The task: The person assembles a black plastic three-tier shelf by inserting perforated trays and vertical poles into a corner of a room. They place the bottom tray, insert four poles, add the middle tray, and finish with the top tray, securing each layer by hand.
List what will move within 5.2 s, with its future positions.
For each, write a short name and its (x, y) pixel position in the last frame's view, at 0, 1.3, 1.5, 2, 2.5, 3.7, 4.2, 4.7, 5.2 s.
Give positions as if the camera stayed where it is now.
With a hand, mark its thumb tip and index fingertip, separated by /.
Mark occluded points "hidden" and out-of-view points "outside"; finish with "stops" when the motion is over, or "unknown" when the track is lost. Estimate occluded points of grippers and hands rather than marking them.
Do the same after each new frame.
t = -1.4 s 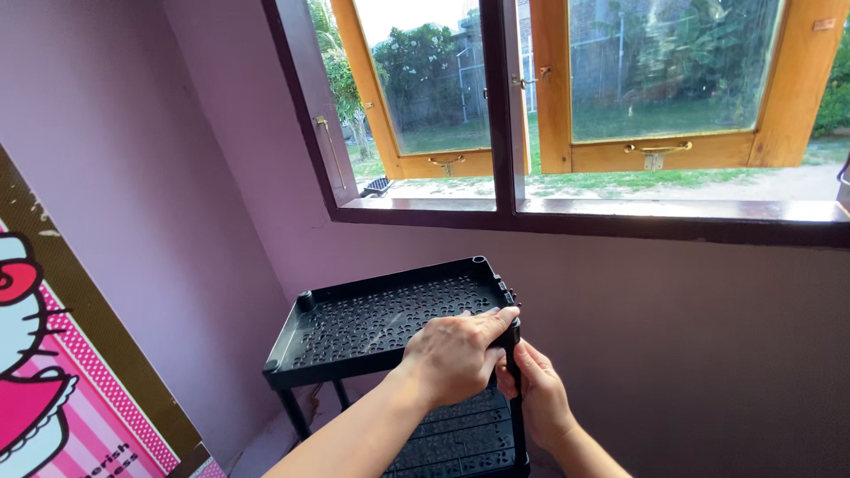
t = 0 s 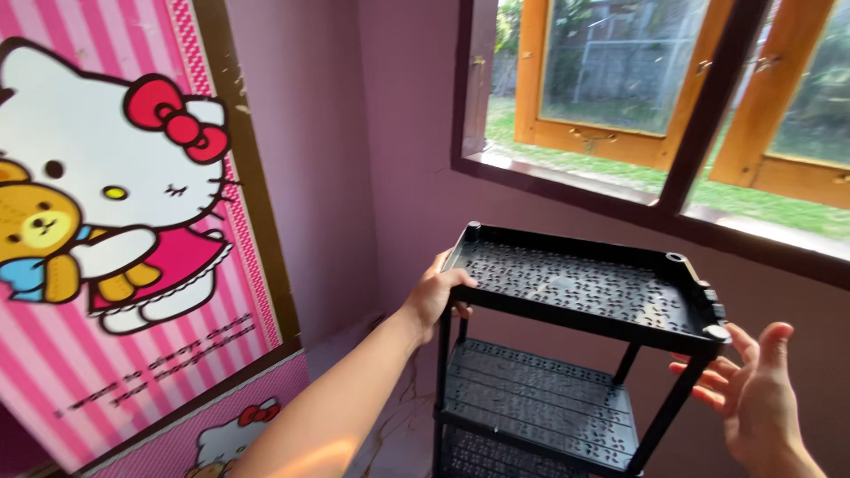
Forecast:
black plastic tiered shelf cart: (551, 372) (628, 385) (664, 402) (691, 406) (682, 418) (685, 412) (692, 411) (704, 410) (700, 402)
left hand: (470, 279)/(467, 249) (565, 238)/(566, 233) (600, 238)/(592, 239) (582, 264)/(594, 262) (560, 372)/(562, 352) (578, 378)/(576, 359) (578, 382)/(582, 368) (593, 381)/(594, 362) (589, 380)/(589, 357)
right hand: (771, 329)/(723, 326) (822, 315)/(809, 309) outside outside outside outside outside outside outside

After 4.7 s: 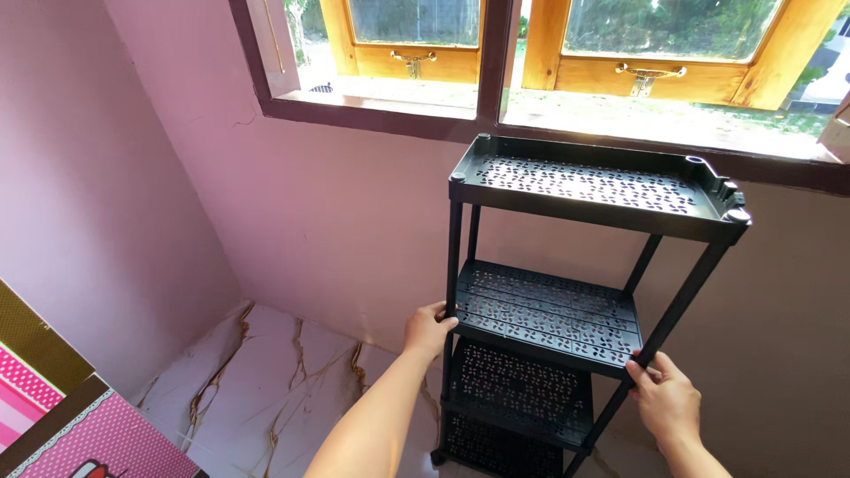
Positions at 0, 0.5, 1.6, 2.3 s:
left hand: (455, 323)/(452, 304) (451, 324)/(447, 301) (452, 319)/(445, 305) (473, 360)/(458, 340)
right hand: (630, 363)/(633, 356) (619, 360)/(625, 349) (618, 355)/(626, 344) (638, 407)/(634, 386)

